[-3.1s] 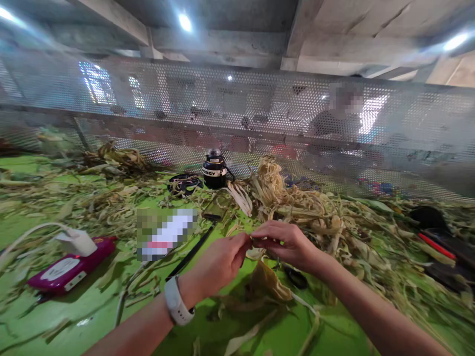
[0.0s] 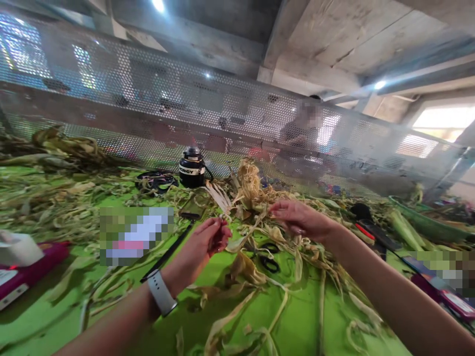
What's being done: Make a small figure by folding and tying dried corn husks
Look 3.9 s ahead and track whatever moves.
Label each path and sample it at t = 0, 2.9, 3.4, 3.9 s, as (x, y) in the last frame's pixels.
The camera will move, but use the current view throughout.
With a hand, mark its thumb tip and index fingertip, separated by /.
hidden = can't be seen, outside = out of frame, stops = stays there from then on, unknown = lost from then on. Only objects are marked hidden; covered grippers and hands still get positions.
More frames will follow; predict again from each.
thin corn husk tying strip: hidden (281, 190) (283, 185) (288, 165)
right hand: (273, 216)/(270, 214) (278, 195)/(278, 192) (283, 182)/(282, 181) (293, 161)/(291, 166)

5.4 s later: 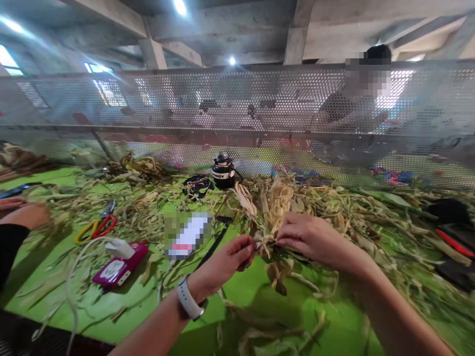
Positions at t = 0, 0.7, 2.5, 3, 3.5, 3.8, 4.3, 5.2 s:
small folded corn husk figure: (262, 243) (261, 225) (267, 232) (262, 220) (260, 223) (261, 222) (265, 221) (271, 221)
thin corn husk tying strip: (273, 242) (265, 230) (269, 226) (266, 218) (261, 219) (262, 218) (266, 220) hidden
left hand: (259, 247)/(256, 254) (258, 220)/(257, 230) (258, 236)/(264, 239) (261, 212)/(262, 220) (260, 215)/(261, 222) (264, 216)/(265, 219) (265, 222)/(266, 227) (266, 227)/(274, 219)
right hand: (278, 241)/(277, 245) (268, 237)/(269, 242) (267, 228)/(273, 240) (275, 213)/(276, 223) (265, 222)/(267, 232) (260, 227)/(263, 232) (269, 223)/(273, 235) (275, 210)/(283, 230)

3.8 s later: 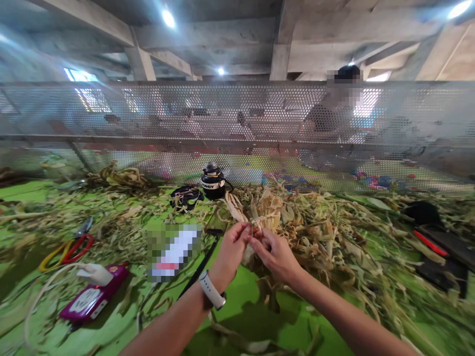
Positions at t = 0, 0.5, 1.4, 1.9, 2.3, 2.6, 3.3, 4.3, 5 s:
small folded corn husk figure: (252, 234) (255, 234) (261, 233) (262, 233) (263, 235) (263, 234) (263, 233) (256, 237) (262, 234)
thin corn husk tying strip: (252, 230) (256, 232) hidden hidden hidden hidden hidden (256, 236) (262, 230)
left hand: (254, 228)/(255, 231) (255, 234)/(256, 240) (256, 240)/(264, 232) (259, 243)/(264, 234) (258, 247)/(266, 236) (259, 247)/(266, 238) (260, 242)/(266, 241) (250, 236)/(256, 235) (260, 238)/(266, 242)
right hand: (251, 240)/(254, 245) (259, 236)/(263, 248) (265, 223)/(273, 242) (262, 223)/(274, 238) (263, 224)/(273, 238) (263, 223)/(273, 237) (262, 221)/(274, 238) (257, 237)/(266, 247) (265, 226)/(268, 240)

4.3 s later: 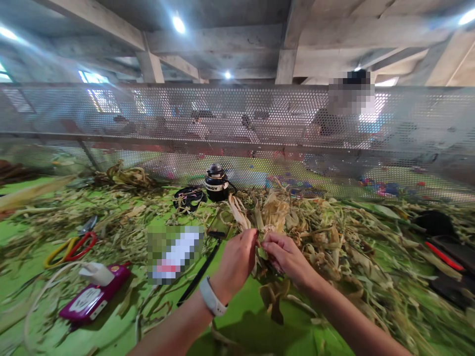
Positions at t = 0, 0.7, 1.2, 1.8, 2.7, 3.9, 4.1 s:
small folded corn husk figure: (260, 242) (266, 239) (263, 239) (261, 239) (266, 237) (271, 258) (281, 263)
thin corn husk tying strip: (260, 241) (267, 236) (263, 235) (261, 235) (268, 233) (274, 244) (274, 246)
left hand: (254, 241)/(260, 241) (264, 244)/(270, 248) (261, 240)/(268, 243) (258, 236)/(263, 243) (263, 242)/(267, 240) (275, 253)/(277, 255) (277, 260)/(282, 260)
right hand: (262, 243)/(270, 254) (269, 231)/(273, 246) (264, 237)/(270, 251) (262, 239)/(272, 256) (273, 238)/(278, 253) (280, 236)/(275, 240) (276, 240)/(271, 241)

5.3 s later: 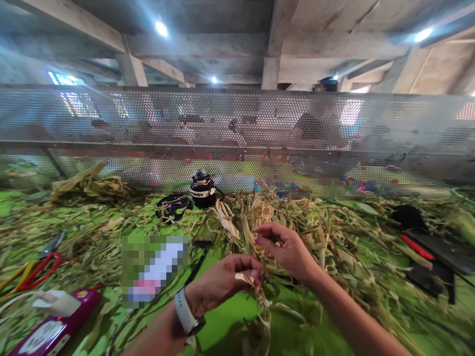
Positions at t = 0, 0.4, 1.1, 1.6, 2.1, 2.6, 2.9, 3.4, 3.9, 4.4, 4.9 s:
small folded corn husk figure: (254, 283) (257, 283) (249, 256) (247, 252) (252, 250) (255, 257) (251, 261) (249, 256) (248, 255) (254, 255) (250, 243)
thin corn husk tying strip: (259, 250) (257, 251) (252, 246) (250, 242) (254, 243) (255, 247) (253, 247) (253, 247) (251, 245) (249, 243) (247, 241)
left hand: (262, 277)/(261, 277) (263, 272)/(267, 274) (254, 246)/(254, 250) (250, 242)/(253, 241) (253, 246)/(249, 246) (251, 252)/(249, 252) (252, 252)/(250, 252) (251, 252)/(248, 250) (252, 254)/(249, 248) (247, 256)/(245, 247) (247, 245)/(242, 237)
right hand: (258, 241)/(253, 234) (255, 243)/(250, 238) (254, 244)/(262, 259) (250, 244)/(249, 250) (256, 242)/(256, 250) (258, 243)/(258, 250) (257, 245)/(257, 252) (258, 248)/(257, 253) (252, 264)/(250, 263) (250, 261)/(249, 253) (256, 247)/(251, 251)

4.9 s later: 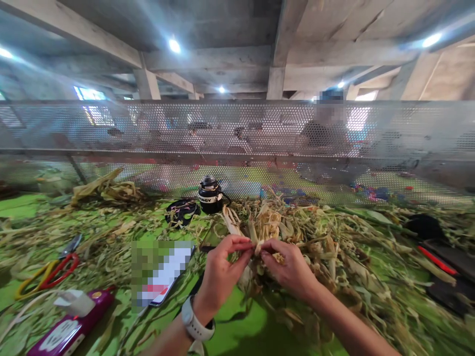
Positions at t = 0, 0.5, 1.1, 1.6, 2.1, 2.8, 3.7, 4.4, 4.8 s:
small folded corn husk figure: (258, 249) (261, 247) (261, 256) (265, 254) (256, 253) (255, 250) (253, 261) (250, 268) (256, 278)
thin corn husk tying strip: (255, 247) (257, 244) (260, 246) (262, 248) (259, 246) (255, 246) (252, 251) (251, 260) (254, 270)
left hand: (255, 251)/(250, 243) (256, 254)/(252, 243) (256, 260)/(260, 246) (255, 257)/(262, 250) (247, 245)/(244, 239) (240, 236)/(242, 245) (251, 249)/(251, 246) (263, 272)/(251, 286) (258, 272)/(255, 282)
right hand: (264, 254)/(259, 257) (266, 253)/(258, 242) (263, 245)/(270, 263) (265, 244)/(269, 259) (269, 242)/(274, 255) (268, 238)/(266, 249) (260, 247)/(259, 262) (256, 267)/(256, 278) (258, 268)/(259, 276)

